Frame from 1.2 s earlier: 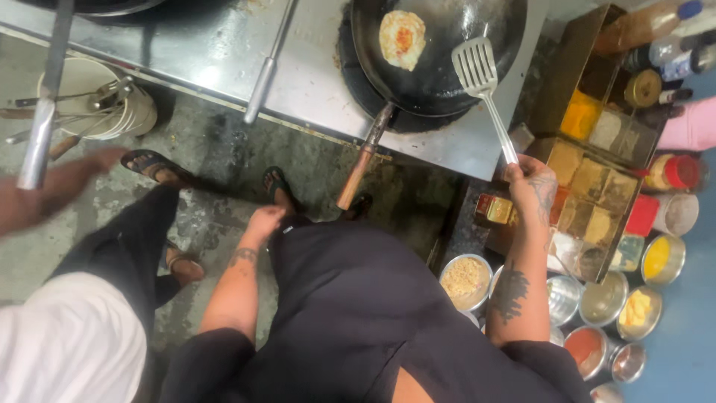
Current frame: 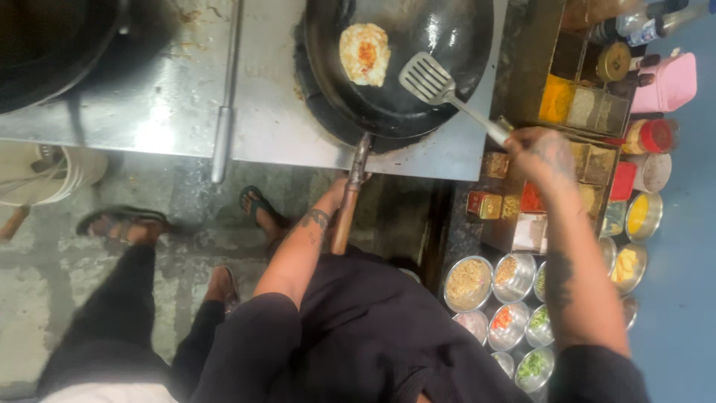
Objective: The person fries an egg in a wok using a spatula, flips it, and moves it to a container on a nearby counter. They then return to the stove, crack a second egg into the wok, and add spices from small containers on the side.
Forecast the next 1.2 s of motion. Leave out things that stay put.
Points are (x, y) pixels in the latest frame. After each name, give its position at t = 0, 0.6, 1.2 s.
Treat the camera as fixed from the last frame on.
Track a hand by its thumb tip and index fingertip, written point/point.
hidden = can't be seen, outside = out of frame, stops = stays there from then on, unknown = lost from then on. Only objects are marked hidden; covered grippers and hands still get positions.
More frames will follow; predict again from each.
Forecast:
slotted metal spatula: (454, 100) (416, 75) (427, 47)
fried egg: (365, 54) (378, 40) outside
left hand: (366, 176)/(361, 177) (222, 288)/(195, 289) (234, 290)/(225, 290)
right hand: (510, 146)/(515, 137) (461, 111)/(460, 108) (449, 94)/(453, 100)

